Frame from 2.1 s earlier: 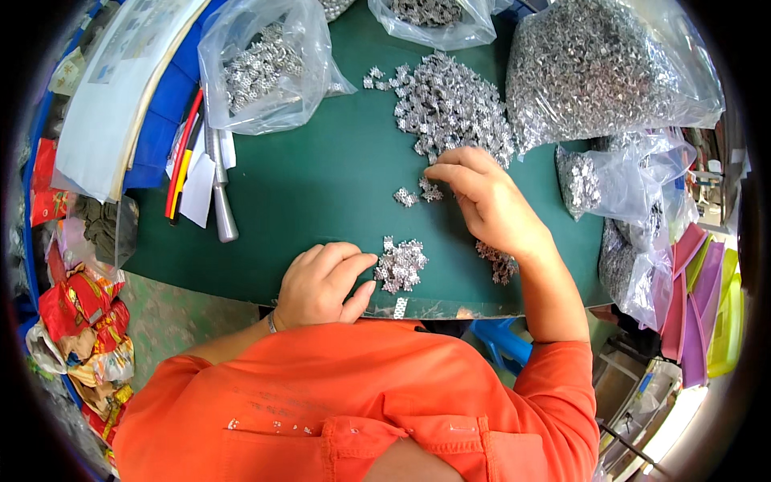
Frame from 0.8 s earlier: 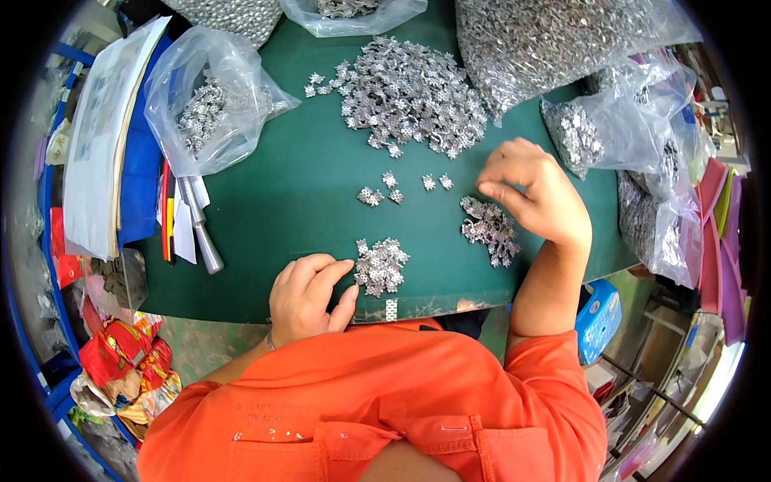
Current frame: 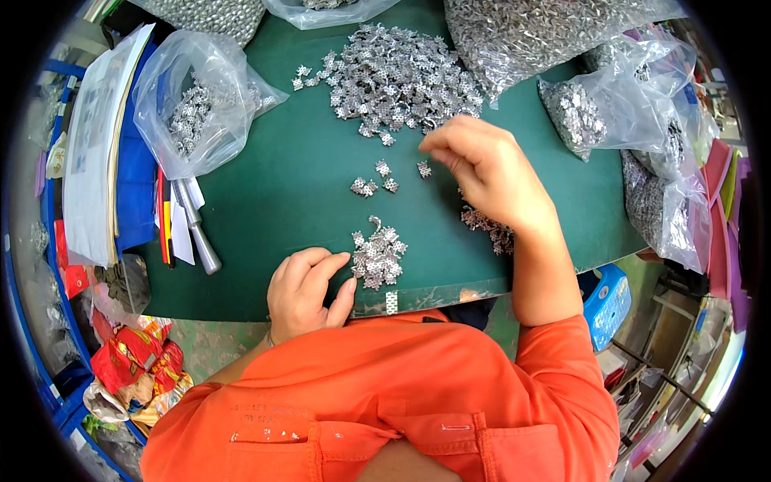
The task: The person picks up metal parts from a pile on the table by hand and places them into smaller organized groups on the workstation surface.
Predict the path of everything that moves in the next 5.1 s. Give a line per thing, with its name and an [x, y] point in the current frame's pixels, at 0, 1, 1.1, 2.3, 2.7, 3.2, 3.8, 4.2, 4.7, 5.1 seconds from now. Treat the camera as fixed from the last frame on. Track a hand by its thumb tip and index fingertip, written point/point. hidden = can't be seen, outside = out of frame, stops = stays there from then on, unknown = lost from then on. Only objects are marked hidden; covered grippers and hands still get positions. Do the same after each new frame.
small silver metal part: [358, 186] [358, 186] [358, 186] [358, 186] [358, 186] [358, 186] [363, 190] [381, 189] [385, 202] [391, 207]
small silver metal part: [383, 169] [383, 169] [383, 169] [386, 168] [380, 221] [380, 221] [380, 221] [380, 221] hidden hidden
right hand: [434, 156]/[431, 147] [411, 190]/[415, 182] [417, 189]/[418, 183] [395, 168]/[393, 160] [383, 185]/[387, 181] [392, 188]/[393, 183] [389, 195]/[371, 184] [419, 155]/[402, 146] [401, 189]/[399, 187] [406, 205]/[400, 195]

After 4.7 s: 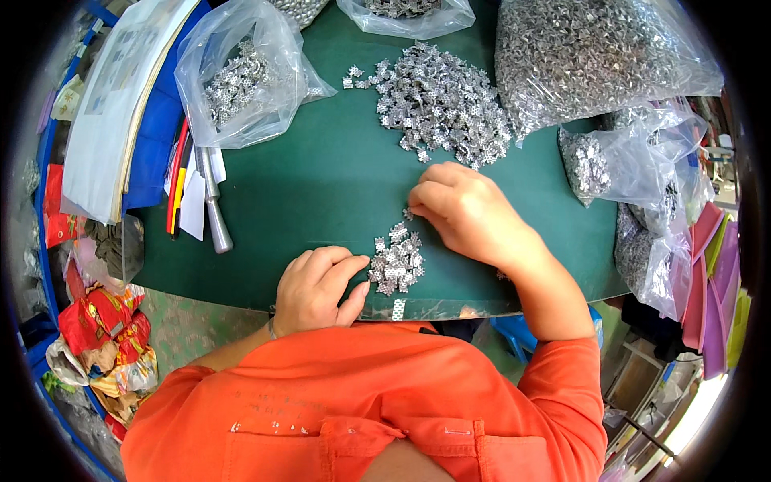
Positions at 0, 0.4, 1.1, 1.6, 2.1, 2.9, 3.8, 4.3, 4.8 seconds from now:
small silver metal part: [408, 213] [414, 220] [399, 231] stops
small silver metal part: hidden hidden hidden [441, 204] [441, 204] [456, 191] hidden hidden hidden
small silver metal part: hidden hidden hidden hidden hidden hidden [427, 205] [428, 193] [461, 216]
right hand: [423, 204]/[422, 202] [426, 220]/[422, 209] [454, 178]/[420, 150] [467, 189]/[469, 178] [459, 192]/[458, 187] [452, 188]/[459, 183] [436, 199]/[438, 193] [453, 187]/[448, 180] [466, 209]/[464, 200]

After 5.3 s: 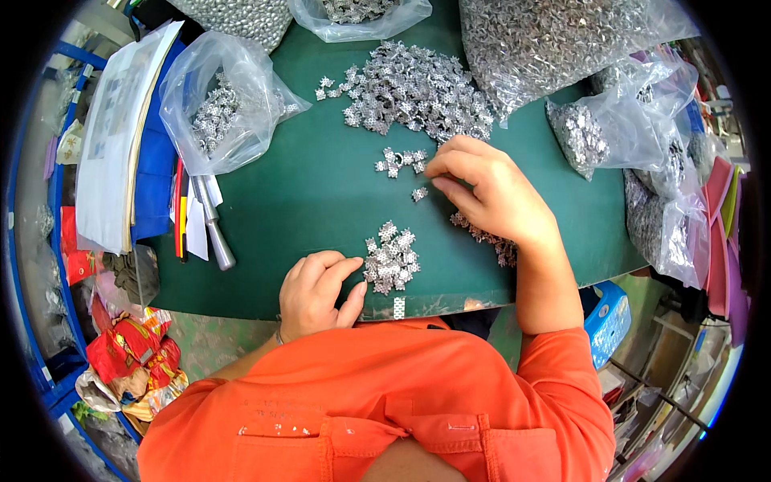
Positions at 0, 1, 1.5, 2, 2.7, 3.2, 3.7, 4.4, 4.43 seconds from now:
small silver metal part: hidden hidden [416, 157] [423, 165] [423, 182] [423, 182] [400, 165] hidden hidden
right hand: [441, 184]/[436, 176] [444, 179]/[431, 166] [424, 198]/[422, 192] [432, 162]/[436, 157] [442, 156]/[437, 151] [443, 170]/[437, 161] [401, 168]/[394, 162] [422, 196]/[396, 192] [428, 187]/[402, 182]

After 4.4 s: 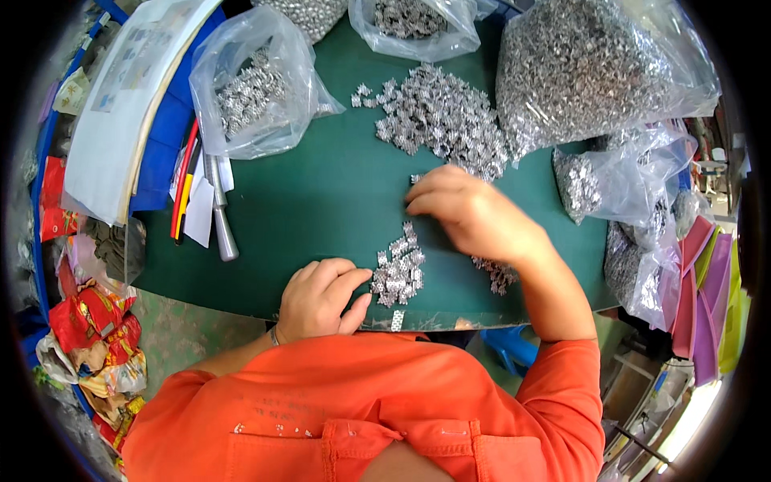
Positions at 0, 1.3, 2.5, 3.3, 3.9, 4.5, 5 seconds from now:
small silver metal part: hidden [416, 177] [416, 177] [416, 177] [455, 204] hidden hidden
left hand: [362, 298]/[363, 274] [354, 296]/[356, 274] outside/[597, 478] unknown
right hand: [441, 209]/[419, 200] [475, 187]/[474, 178] [445, 189]/[447, 184] [484, 220]/[482, 216] [467, 204]/[464, 197] [410, 177]/[383, 151] [462, 197]/[438, 180]

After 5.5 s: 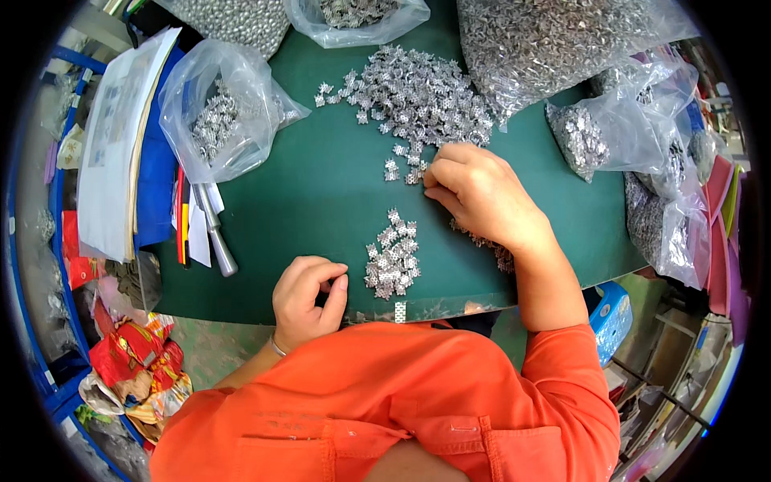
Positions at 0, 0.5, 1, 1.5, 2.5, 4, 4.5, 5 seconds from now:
right hand: [435, 191]/[433, 182] [448, 185]/[449, 180] [441, 175]/[432, 164] [456, 217]/[449, 212] [470, 157]/[467, 150] [434, 190]/[434, 180] [425, 190]/[400, 174] [436, 188]/[434, 177]

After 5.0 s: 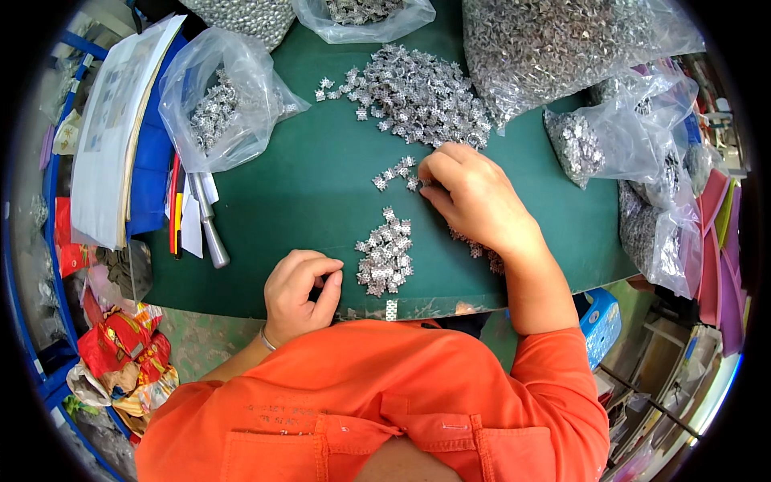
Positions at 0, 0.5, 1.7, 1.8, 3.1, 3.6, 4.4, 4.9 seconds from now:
small silver metal part: [379, 182] [379, 182] [379, 182] [379, 182] [379, 182] [379, 182] [373, 222] hidden
right hand: [432, 186]/[431, 175] [463, 162]/[461, 154] [419, 184]/[405, 169] [421, 180]/[408, 166] [422, 169]/[424, 165] [415, 178]/[407, 168] [406, 208]/[404, 191] [439, 132]/[449, 111]

